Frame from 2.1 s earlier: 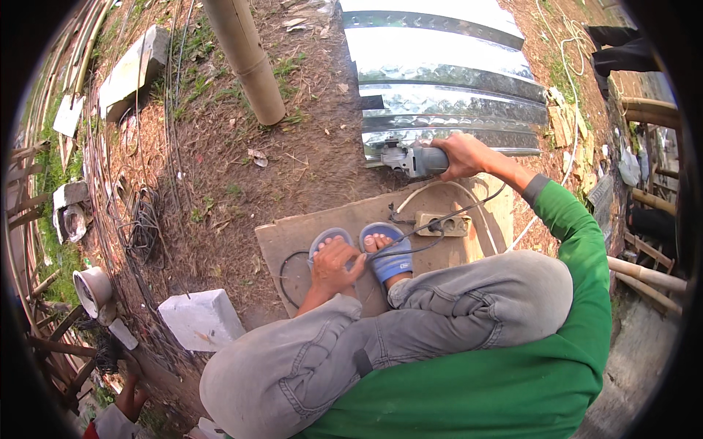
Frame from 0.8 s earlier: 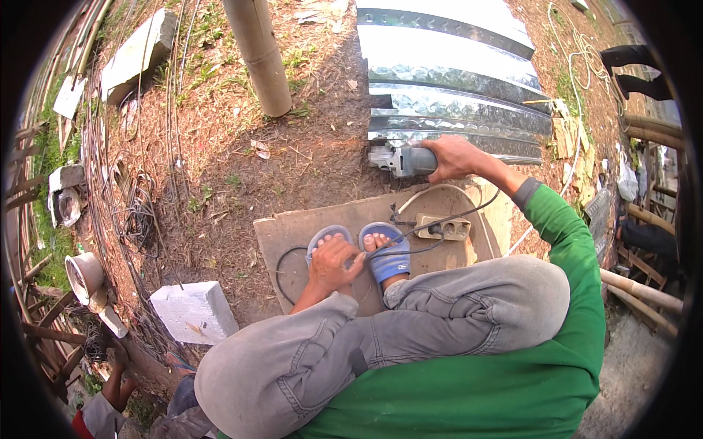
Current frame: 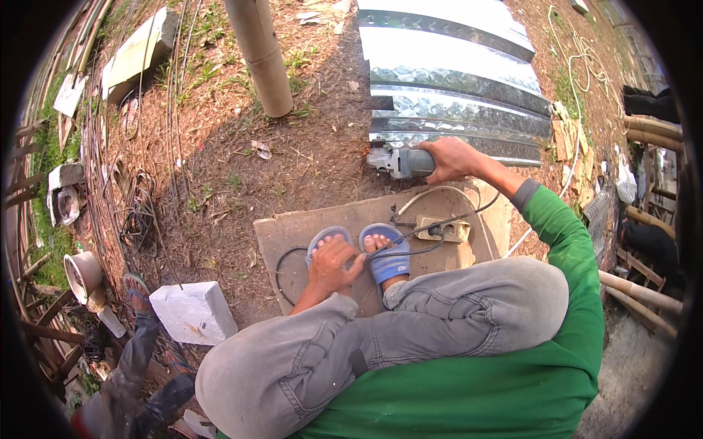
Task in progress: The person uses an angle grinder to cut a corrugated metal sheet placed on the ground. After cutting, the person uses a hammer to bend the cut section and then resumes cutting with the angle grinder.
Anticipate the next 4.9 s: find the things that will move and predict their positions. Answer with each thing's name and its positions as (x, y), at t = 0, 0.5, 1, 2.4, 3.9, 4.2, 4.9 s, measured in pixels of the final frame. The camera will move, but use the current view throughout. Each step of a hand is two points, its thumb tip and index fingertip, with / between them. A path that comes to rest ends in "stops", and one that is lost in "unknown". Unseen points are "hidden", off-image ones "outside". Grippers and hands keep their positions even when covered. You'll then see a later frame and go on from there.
right hand: (430, 180)/(428, 157) (437, 183)/(423, 147) (438, 181)/(428, 149) (419, 175)/(419, 151) (421, 173)/(423, 149) (420, 172)/(422, 149) (428, 169)/(425, 140)

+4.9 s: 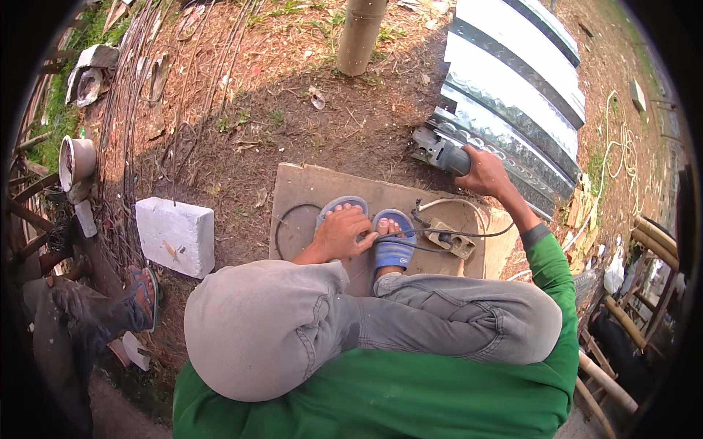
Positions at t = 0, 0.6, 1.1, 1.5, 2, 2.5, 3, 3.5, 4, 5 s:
grey angle grinder: (449, 157) (461, 161) (461, 164) (459, 163) (462, 159) stops
right hand: (458, 180)/(464, 154) (470, 184)/(477, 160) (469, 189)/(474, 161) (466, 187)/(472, 160) (468, 184)/(474, 157) (472, 186)/(477, 160) (470, 185)/(476, 160) (470, 185)/(475, 158) (467, 183)/(472, 155) (470, 184)/(477, 160)

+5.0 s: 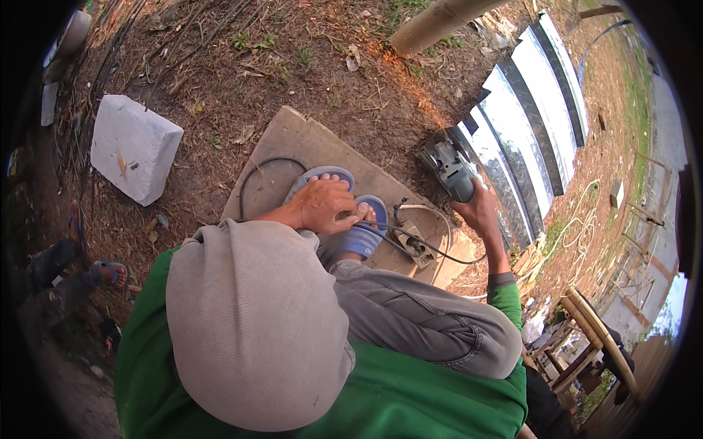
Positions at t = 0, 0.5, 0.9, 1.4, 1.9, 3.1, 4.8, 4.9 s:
grey angle grinder: (455, 178) (456, 180) (466, 187) (458, 194) (453, 194) (453, 189) (455, 182) (456, 183)
right hand: (452, 203)/(465, 184) (454, 205)/(466, 189) (456, 206)/(471, 188) (451, 216)/(466, 199) (449, 215)/(462, 199) (449, 211)/(463, 193) stops

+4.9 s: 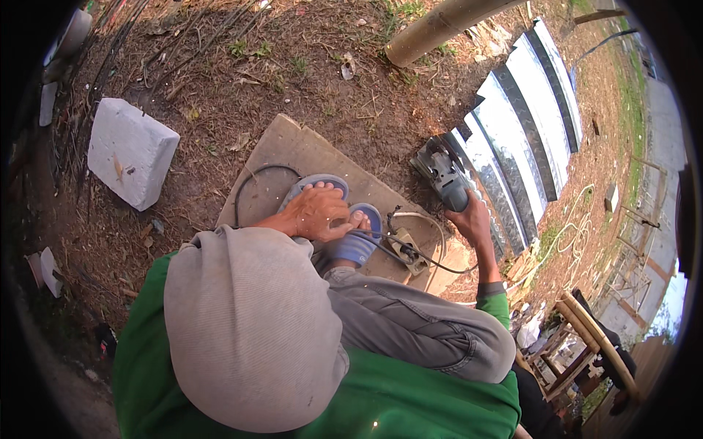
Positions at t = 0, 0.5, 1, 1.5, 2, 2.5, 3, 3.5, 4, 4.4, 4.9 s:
grey angle grinder: (449, 187) (462, 191) (467, 213) (463, 217) (418, 161) (339, 125) (341, 129) (345, 130) (331, 112) (298, 66) (283, 71)
left hand: (346, 227)/(334, 221) (346, 224)/(337, 217) (338, 227)/(341, 217) (320, 231)/(329, 222) (397, 188)/(398, 173) (333, 116)/(344, 117) (354, 130)/(364, 132) (357, 126)/(368, 128) (335, 125)/(352, 123) (305, 78)/(298, 88) (294, 69)/(284, 84)
right hand: (447, 212)/(460, 195) (448, 211)/(459, 197) (437, 222)/(444, 215) (429, 216)/(427, 214) (383, 188)/(411, 168) (371, 206)/(374, 175) (374, 198)/(377, 178) (378, 197)/(387, 177) (329, 177)/(340, 156) (283, 127)/(310, 112) (281, 122)/(297, 102)

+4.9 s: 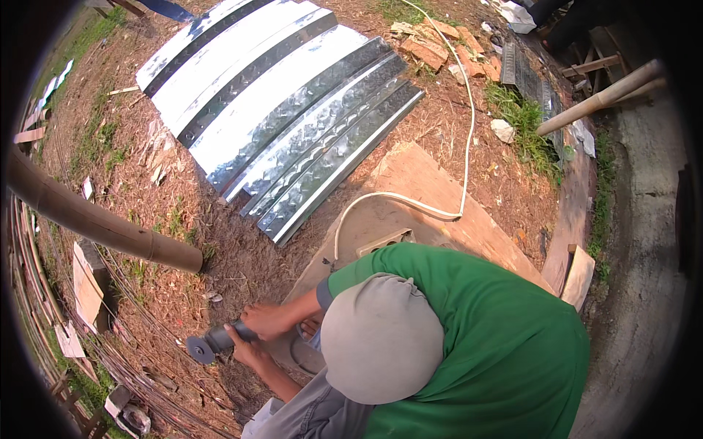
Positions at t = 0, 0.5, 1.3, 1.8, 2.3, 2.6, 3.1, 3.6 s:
left hand: (225, 325)/(239, 326) (247, 336)/(247, 335) (304, 327)/(305, 326) (340, 329)/(331, 327) (316, 355)/(325, 341) (337, 360)/(331, 344) (376, 428)/(380, 426) outside/(388, 437)
right hand: (265, 335)/(251, 320) (265, 334)/(252, 319) (296, 229)/(301, 223) (336, 194)/(336, 187) (322, 283)/(281, 289) (261, 363)/(264, 325) (247, 365)/(259, 333) (226, 375)/(239, 361)

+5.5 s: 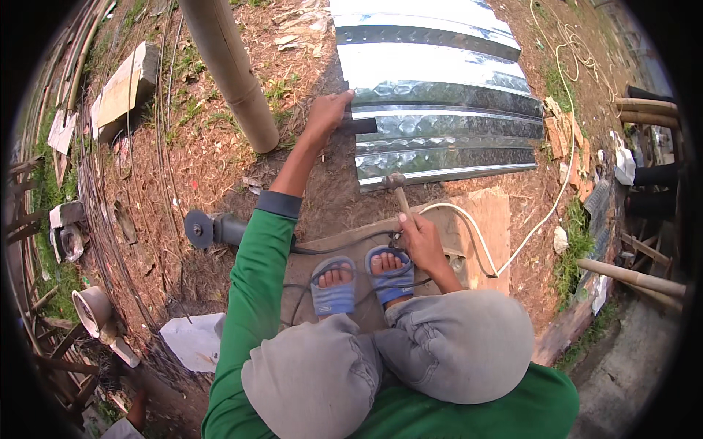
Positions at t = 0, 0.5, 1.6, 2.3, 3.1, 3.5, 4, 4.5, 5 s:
shiny corrugated metal sheet: (437, 93) (440, 91) (442, 96) (500, 103) (560, 90) (593, 49) (654, 98) (652, 101) (656, 149)
wooden-handled hammer: (401, 198) (411, 192) (444, 179) (425, 219) (538, 189) (635, 190) (653, 229) (640, 228) (635, 266)
left hand: (351, 91)/(351, 106) (367, 70)/(362, 82) (378, 76)/(373, 88) (387, 65)/(379, 77) outside unknown
right hand: (401, 216)/(399, 231) (411, 212)/(403, 227) (419, 194)/(432, 206) (431, 214)/(445, 218) (539, 188)/(567, 182) (630, 182)/(637, 188) (649, 192)/(643, 206) (639, 197)/(633, 206) (636, 240)/(635, 245)

